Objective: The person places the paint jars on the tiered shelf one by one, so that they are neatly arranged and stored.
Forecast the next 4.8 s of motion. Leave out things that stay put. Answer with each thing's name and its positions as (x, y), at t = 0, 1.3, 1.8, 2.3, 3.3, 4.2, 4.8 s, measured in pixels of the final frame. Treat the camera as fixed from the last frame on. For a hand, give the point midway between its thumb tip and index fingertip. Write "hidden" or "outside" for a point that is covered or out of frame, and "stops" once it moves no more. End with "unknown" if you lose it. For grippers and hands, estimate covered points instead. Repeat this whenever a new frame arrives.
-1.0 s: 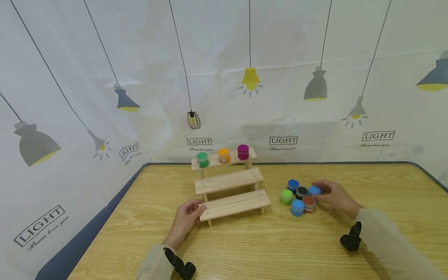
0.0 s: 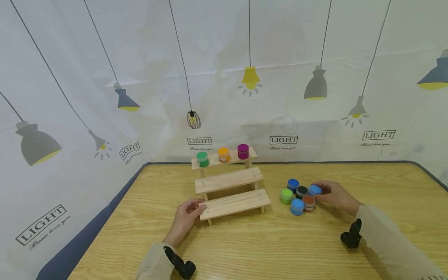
light blue paint jar: (315, 191) (312, 186) (292, 186) (267, 185) (219, 182) (207, 182) (207, 182)
right hand: (308, 188) (304, 180) (286, 181) (262, 182) (217, 179) (206, 179) (206, 179)

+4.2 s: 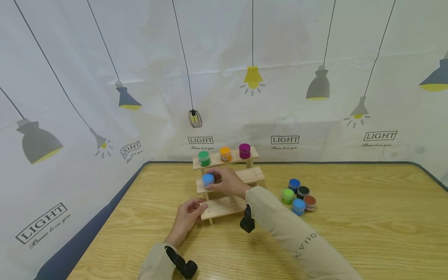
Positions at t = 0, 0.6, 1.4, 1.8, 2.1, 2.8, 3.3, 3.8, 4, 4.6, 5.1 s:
right hand: (207, 178) (207, 178) (214, 178) (225, 184) (238, 185) (281, 184) (301, 187) (306, 193) (305, 195) stops

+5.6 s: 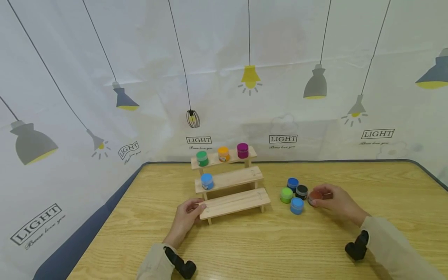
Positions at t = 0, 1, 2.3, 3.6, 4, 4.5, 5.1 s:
reddish-brown paint jar: (315, 198) (318, 197) (265, 184) (229, 177) stops
right hand: (308, 192) (310, 192) (261, 181) (228, 173) (227, 173) (226, 174) (235, 173)

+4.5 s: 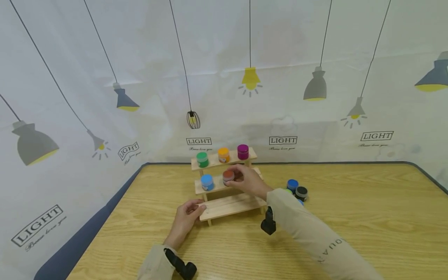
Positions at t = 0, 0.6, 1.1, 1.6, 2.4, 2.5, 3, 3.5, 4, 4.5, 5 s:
black paint jar: (301, 193) (301, 193) (301, 193) (301, 193) (301, 193) (301, 193) (302, 192) (303, 193) (308, 195) stops
right hand: (226, 175) (235, 174) (253, 178) (280, 179) (300, 182) (299, 184) (296, 188) (297, 190) (303, 191) stops

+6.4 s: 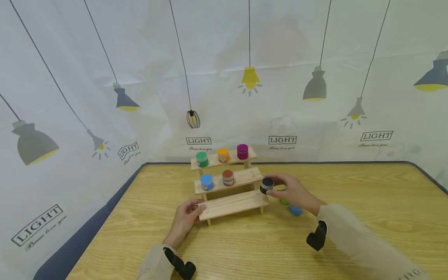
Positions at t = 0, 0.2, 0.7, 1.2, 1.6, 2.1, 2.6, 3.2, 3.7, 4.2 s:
black paint jar: (267, 185) (262, 180) (251, 173) stops
right hand: (264, 182) (259, 177) (250, 170) (248, 171) (247, 171) (248, 171) (255, 169) (282, 178) (292, 189) (291, 199)

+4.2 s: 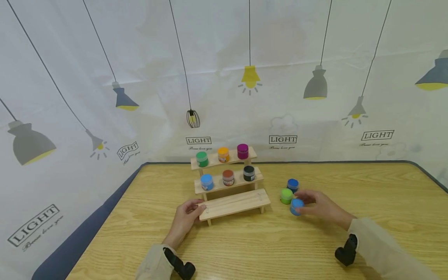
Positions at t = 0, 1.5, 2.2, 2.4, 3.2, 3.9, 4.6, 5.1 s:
light blue paint jar: (297, 207) (296, 206) (297, 203) (290, 202) (252, 209) (221, 211) (213, 208) (212, 207)
right hand: (292, 199) (290, 201) (290, 197) (285, 197) (248, 204) (219, 205) (212, 203) (212, 203)

